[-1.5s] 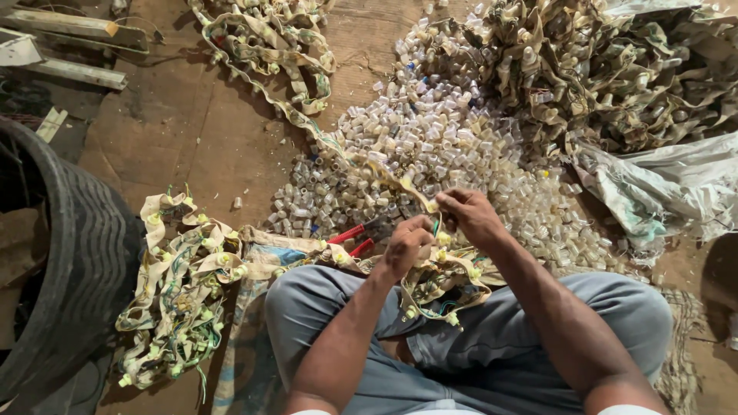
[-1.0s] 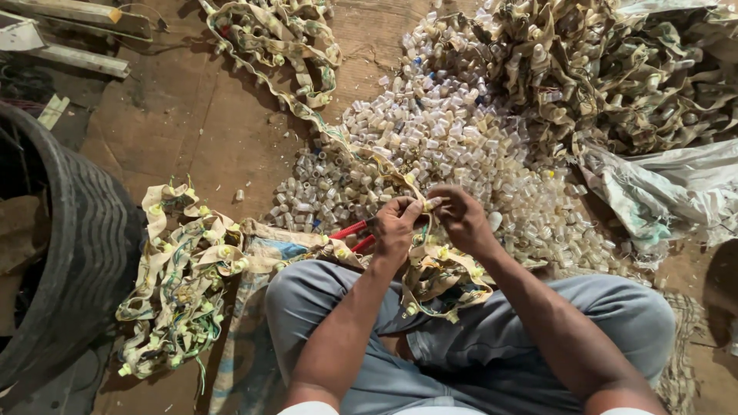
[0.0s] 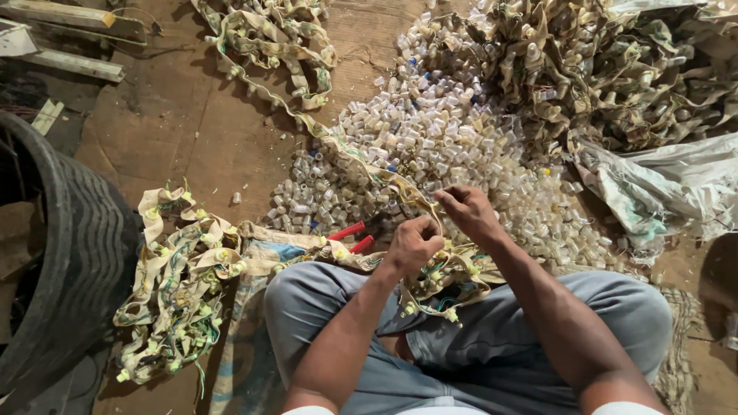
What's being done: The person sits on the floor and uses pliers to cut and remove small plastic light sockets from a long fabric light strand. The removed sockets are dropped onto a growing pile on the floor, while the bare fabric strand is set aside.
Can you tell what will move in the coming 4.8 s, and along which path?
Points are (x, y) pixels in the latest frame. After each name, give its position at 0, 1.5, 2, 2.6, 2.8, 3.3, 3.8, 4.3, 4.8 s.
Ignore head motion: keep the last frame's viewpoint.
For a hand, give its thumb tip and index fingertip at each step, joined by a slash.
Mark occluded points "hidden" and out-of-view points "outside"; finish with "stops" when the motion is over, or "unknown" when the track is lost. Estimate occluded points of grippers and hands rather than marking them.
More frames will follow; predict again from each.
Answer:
long beige fabric light strand: (420, 201) (409, 199) (419, 201) (398, 190) (414, 189) (418, 194) (420, 196) (417, 193) (412, 189)
left hand: (438, 235)/(435, 237) (416, 206)/(416, 205) (424, 227)/(430, 226) (398, 192)/(412, 194) (411, 207)/(418, 214) (420, 204)/(420, 215) (421, 205)/(422, 219) (453, 241)/(444, 243) (418, 197)/(425, 204)
right hand: (438, 192)/(436, 197) (461, 191)/(451, 182) (430, 207)/(423, 192) (428, 252)/(419, 246) (439, 197)/(434, 196) (432, 207)/(427, 195) (438, 204)/(434, 198) (444, 192)/(433, 193) (430, 201)/(429, 200)

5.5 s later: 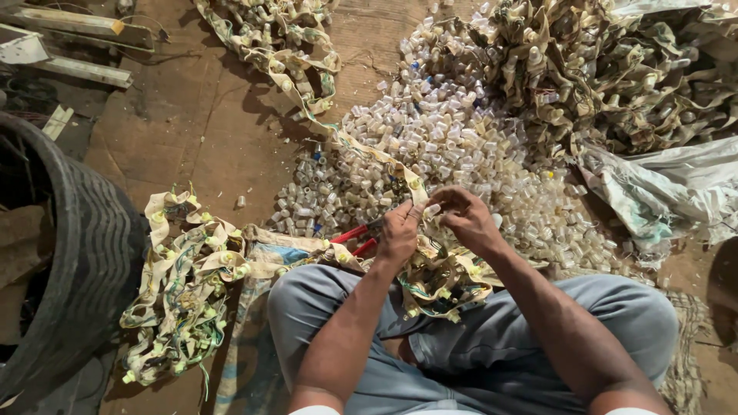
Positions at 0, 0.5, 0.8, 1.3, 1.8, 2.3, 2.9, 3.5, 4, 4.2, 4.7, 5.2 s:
long beige fabric light strand: (417, 195) (423, 197) (425, 193) (413, 197) (414, 201) (415, 202) (426, 205) (417, 202) (417, 202) (418, 203) (417, 203) (434, 195)
left hand: (416, 205)/(421, 219) (422, 217)/(430, 215) (424, 228)/(432, 221) (418, 204)/(418, 208) (419, 205)/(417, 206) (419, 206)/(415, 209) (433, 225)/(432, 229) (415, 214)/(413, 213) (416, 216)/(415, 215) (417, 216)/(416, 216) (414, 214)/(414, 214) (427, 221)/(428, 219)
right hand: (434, 210)/(432, 200) (457, 196)/(451, 183) (443, 208)/(437, 194) (432, 210)/(430, 206) (438, 212)/(437, 201) (446, 205)/(440, 199) (443, 199)/(438, 198) (432, 213)/(429, 208) (436, 207)/(430, 199) (434, 211)/(434, 199) (441, 207)/(436, 201) (439, 207)/(439, 201)

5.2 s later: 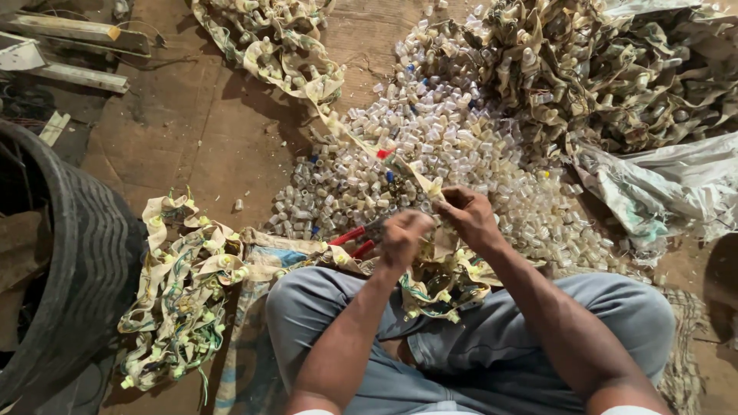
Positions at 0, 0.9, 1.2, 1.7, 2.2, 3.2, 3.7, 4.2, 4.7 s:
long beige fabric light strand: (431, 194) (416, 203) (415, 205) (416, 203) (429, 208) (414, 203) (414, 200) (440, 206) (415, 202)
left hand: (424, 220)/(426, 218) (416, 207)/(416, 211) (415, 208)/(415, 211) (416, 207)/(416, 209) (425, 232)/(428, 224) (416, 212)/(414, 211) (416, 212)/(415, 211) (437, 230)/(444, 229) (419, 207)/(419, 210)
right hand: (437, 205)/(437, 199) (430, 215)/(427, 205) (430, 210)/(429, 198) (438, 211)/(433, 206) (439, 198)/(429, 196) (430, 210)/(427, 205) (431, 212)/(432, 195) (448, 189)/(439, 186) (429, 209)/(431, 208)

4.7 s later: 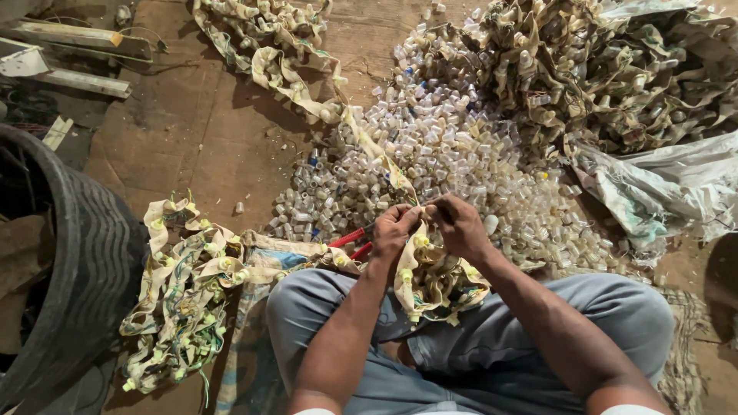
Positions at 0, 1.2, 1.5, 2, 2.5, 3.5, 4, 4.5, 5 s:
left hand: (419, 209)/(419, 211) (428, 236)/(431, 234) (423, 206)/(422, 212) (418, 205)/(423, 210) (417, 205)/(420, 210) (419, 215)/(422, 214) (437, 246)/(440, 246) (414, 199)/(417, 201) (417, 200)/(420, 202)
right hand: (429, 210)/(430, 209) (441, 198)/(430, 199) (437, 209)/(433, 202) (432, 207)/(430, 203) (433, 205)/(431, 199) (444, 200)/(441, 187) (442, 206)/(434, 191) (435, 203)/(433, 199) (436, 205)/(433, 204)

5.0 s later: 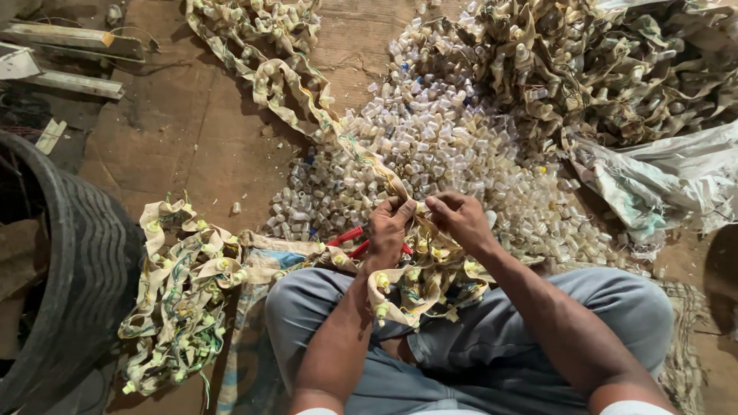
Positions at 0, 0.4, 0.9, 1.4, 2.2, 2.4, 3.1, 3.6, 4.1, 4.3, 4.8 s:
long beige fabric light strand: (406, 199) (402, 200) (425, 207) (414, 203) (409, 203) (422, 201) (411, 203) stops
left hand: (412, 201)/(415, 203) (408, 200)/(411, 202) (422, 232)/(431, 233) (410, 205)/(414, 207) (406, 211)/(404, 195) (411, 223)/(422, 204) (410, 205)/(413, 207) (415, 207)/(417, 209) (413, 208)/(416, 210) (411, 207)/(413, 208) (417, 212)/(417, 215)
right hand: (431, 206)/(428, 205) (443, 198)/(442, 187) (436, 194)/(428, 196) (426, 209)/(423, 207) (446, 201)/(448, 177) (438, 192)/(430, 195) (427, 206)/(425, 207) (427, 204)/(426, 202) (434, 208)/(430, 200) (453, 195)/(453, 174) (425, 212)/(422, 209)

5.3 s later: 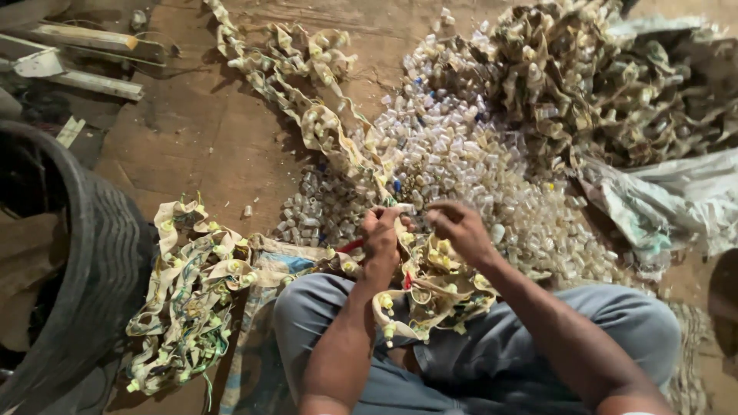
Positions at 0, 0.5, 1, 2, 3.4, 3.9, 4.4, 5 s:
long beige fabric light strand: (394, 207) (340, 181) (312, 189) (418, 206) (436, 213) (420, 220) stops
left hand: (399, 205)/(390, 208) (340, 196)/(341, 192) (313, 239)/(317, 212) (417, 219)/(416, 216) (419, 237)/(421, 234) (419, 229)/(418, 222) (419, 227)/(419, 228) (422, 223)/(418, 225)
right hand: (429, 216)/(425, 208) (396, 143)/(401, 144) (370, 22)/(363, 27) (436, 218)/(432, 220) (449, 228)/(446, 215) (438, 229)/(436, 227) (434, 225)/(433, 230) (442, 215)/(440, 205)

